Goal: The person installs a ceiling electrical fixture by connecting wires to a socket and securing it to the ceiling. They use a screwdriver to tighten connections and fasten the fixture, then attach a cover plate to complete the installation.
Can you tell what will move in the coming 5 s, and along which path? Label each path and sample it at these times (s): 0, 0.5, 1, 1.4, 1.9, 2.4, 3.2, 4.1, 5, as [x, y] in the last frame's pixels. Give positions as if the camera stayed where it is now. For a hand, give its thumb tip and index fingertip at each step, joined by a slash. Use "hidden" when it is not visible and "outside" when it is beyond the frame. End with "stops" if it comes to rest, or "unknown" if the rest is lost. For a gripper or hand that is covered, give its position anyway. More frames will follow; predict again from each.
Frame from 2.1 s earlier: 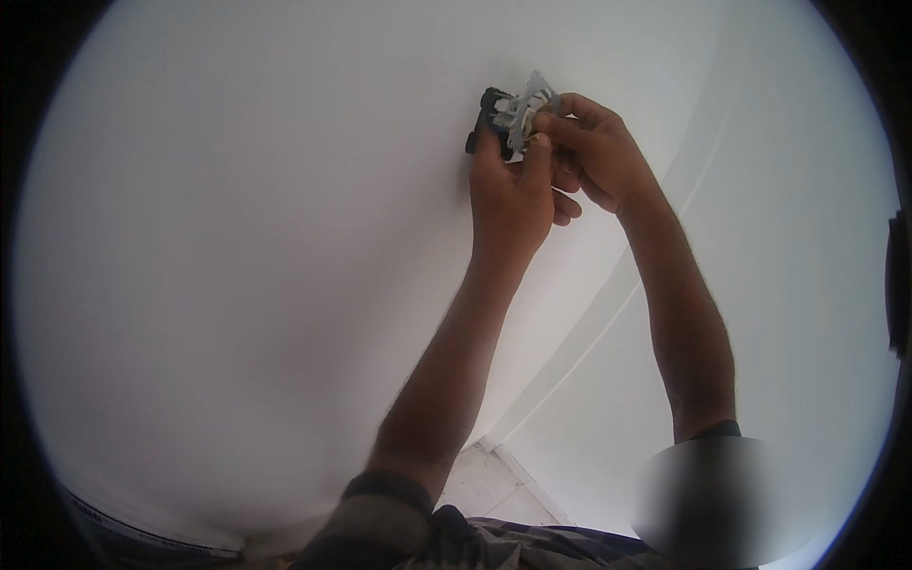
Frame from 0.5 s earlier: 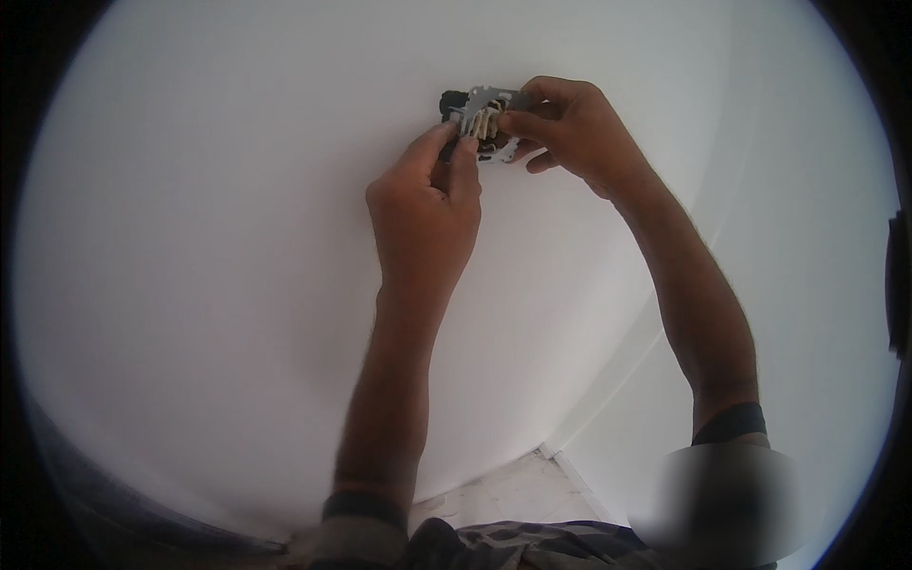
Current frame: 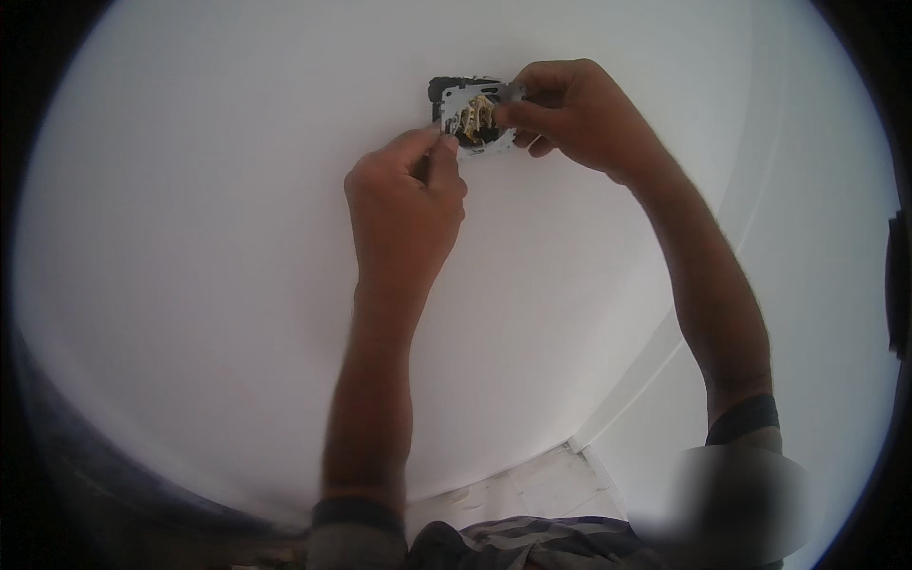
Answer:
grey metal socket mechanism: [477, 118] [440, 124] [434, 122] [428, 116] [431, 115] [424, 121] [419, 115] hidden hidden
left hand: [452, 141]/[453, 141] [410, 160]/[430, 83] [410, 165]/[437, 76] [416, 154]/[428, 68] [418, 153]/[440, 69] [413, 160]/[435, 73] [419, 151]/[437, 61] outside outside
right hand: [503, 106]/[516, 117] [496, 102]/[491, 113] [493, 96]/[496, 114] [490, 87]/[501, 98] [495, 123]/[499, 85] [496, 141]/[488, 84] [485, 131]/[487, 84] [447, 462]/[444, 458] outside

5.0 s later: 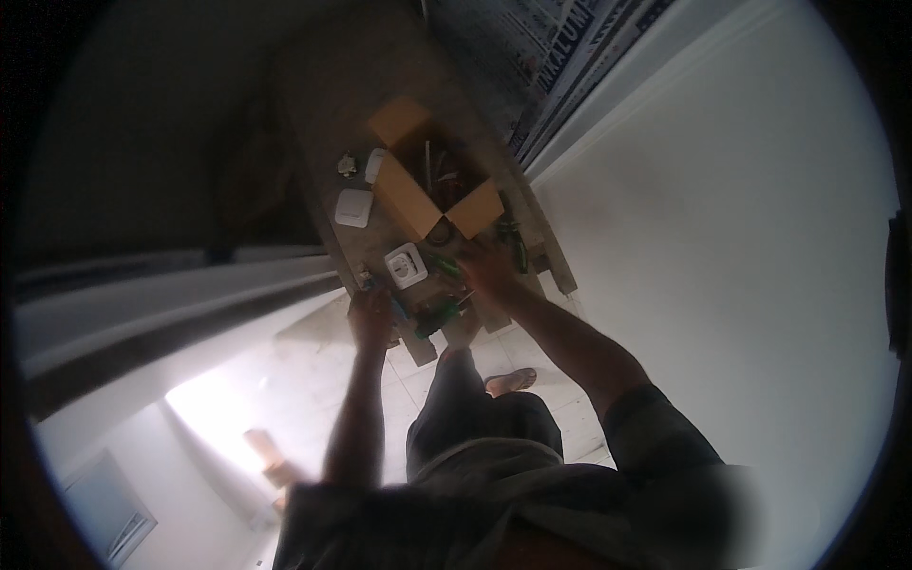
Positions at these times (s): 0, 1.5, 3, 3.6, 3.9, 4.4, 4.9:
green-handled screwdriver: [449, 266] [449, 266] hidden [544, 346] [651, 414] [699, 504] [713, 523]
small metal screw: hidden hidden hidden hidden hidden [689, 484] [712, 505]
left hand: [384, 292]/[381, 286] [431, 271]/[446, 276] [418, 296]/[416, 289] [516, 327]/[529, 308] [625, 398]/[630, 393] [688, 481]/[680, 479] [736, 502]/[741, 492]
right hand: [464, 266]/[459, 257] [448, 270]/[437, 245] [439, 267]/[439, 248] [525, 343]/[526, 335] [632, 412]/[631, 407] [689, 497]/[689, 485] [713, 510]/[712, 505]

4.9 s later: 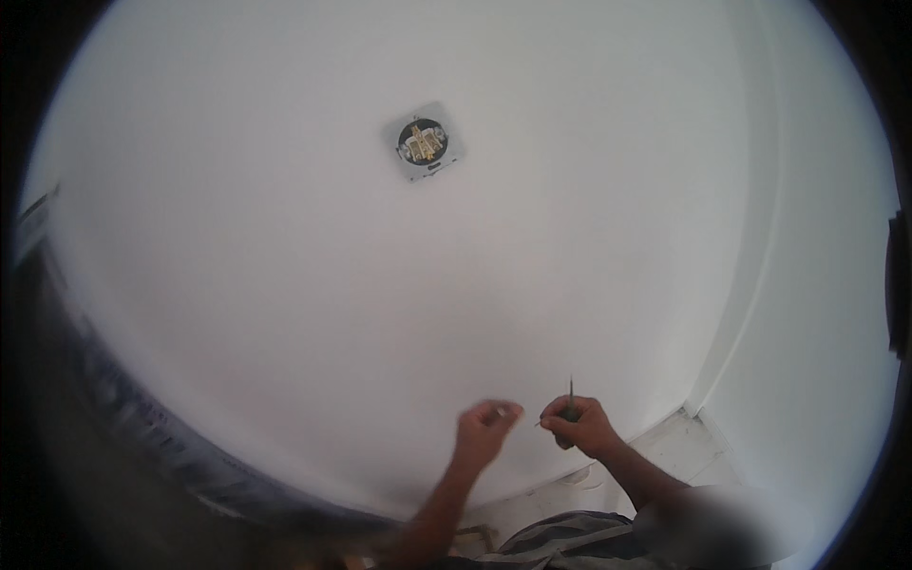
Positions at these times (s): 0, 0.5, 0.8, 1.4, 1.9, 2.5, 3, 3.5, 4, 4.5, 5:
grey metal socket mechanism: [423, 141] [431, 141] [433, 144] [429, 144] [431, 144] [431, 143] [434, 139] [441, 135] [431, 140] [447, 129] [434, 140]
green-handled screwdriver: [571, 403] [498, 195] [482, 189] [475, 165] [470, 166] [457, 179] [471, 170] [476, 165] [449, 176] [557, 193] [490, 177]
small metal screw: [539, 425] hidden hidden hidden hidden hidden hidden hidden hidden [458, 151] [452, 160]
left hand: [515, 408]/[512, 403] [432, 180]/[396, 123] [429, 182]/[398, 123] [429, 180]/[398, 123] [428, 179]/[402, 122] [430, 177]/[403, 123] [434, 176]/[406, 122] [444, 171]/[419, 113] [432, 174]/[406, 118] [451, 166]/[413, 112] [447, 168]/[405, 120]
right hand: [544, 421]/[545, 420] [492, 199]/[492, 187] [485, 190]/[478, 176] [458, 167]/[462, 159] [456, 168]/[457, 155] [456, 173]/[454, 162] [462, 168]/[460, 156] [468, 162]/[467, 152] [460, 167]/[459, 157] [565, 214]/[556, 193] [502, 187]/[497, 177]

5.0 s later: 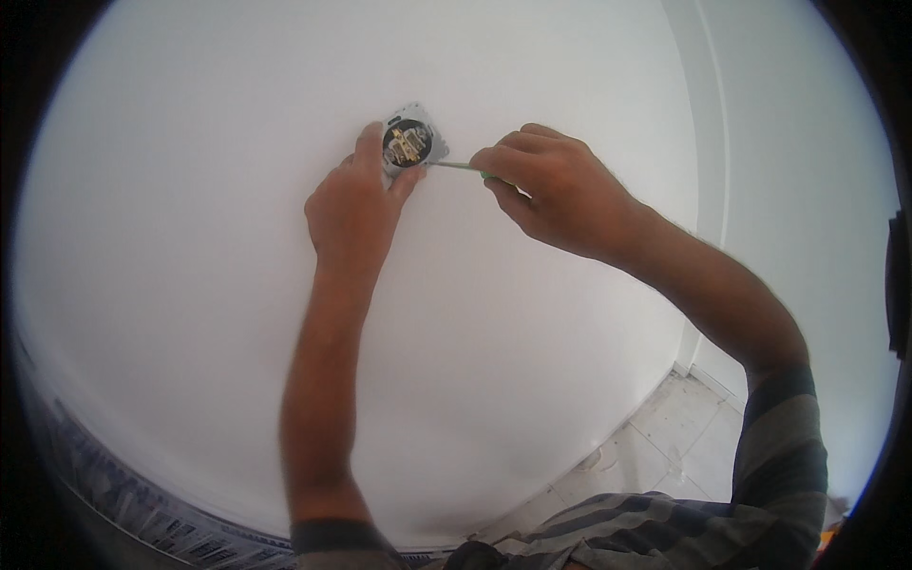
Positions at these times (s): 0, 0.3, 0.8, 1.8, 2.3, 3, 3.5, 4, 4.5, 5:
green-handled screwdriver: [479, 171] [470, 174] [467, 174] [460, 170] [469, 157] stops
right hand: [492, 179]/[485, 169] [483, 184]/[477, 174] [484, 186]/[478, 180] [479, 171]/[475, 169] [475, 168]/[481, 157] [478, 173]/[478, 167] [480, 173]/[477, 160] [482, 177]/[479, 162] [468, 169]/[478, 160] [475, 168]/[472, 156]

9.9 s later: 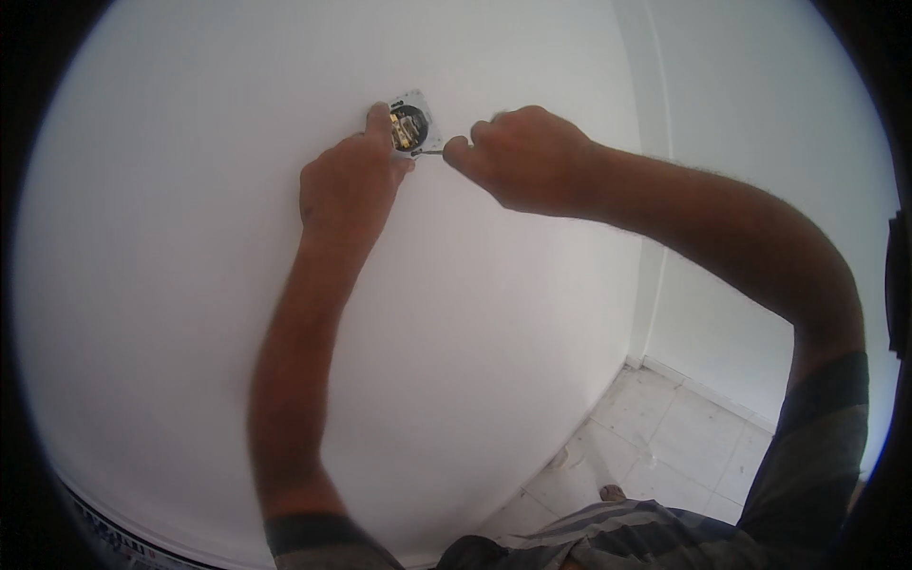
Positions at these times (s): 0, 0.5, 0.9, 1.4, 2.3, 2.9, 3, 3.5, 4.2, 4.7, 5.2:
green-handled screwdriver: [455, 152] [455, 149] [452, 153] [448, 152] [460, 153] [499, 175] [503, 194] [560, 443] [587, 430] [594, 388] [593, 328]
left hand: [406, 166]/[376, 114] [408, 163]/[376, 113] [397, 170]/[374, 112] [394, 172]/[370, 114] [396, 169]/[373, 112] [422, 220]/[381, 169] [433, 245]/[395, 203] [524, 441]/[554, 437] [558, 430]/[573, 425] [562, 408]/[568, 409] [369, 210]/[370, 200]
right hand: [484, 167]/[481, 153] [475, 156]/[473, 149] [479, 165]/[477, 160] [483, 162]/[477, 155] [467, 155]/[461, 149] [508, 177]/[494, 164] [517, 198]/[499, 185] [556, 455]/[551, 448] [584, 439]/[584, 435] [579, 407]/[576, 404] [569, 341]/[568, 340]

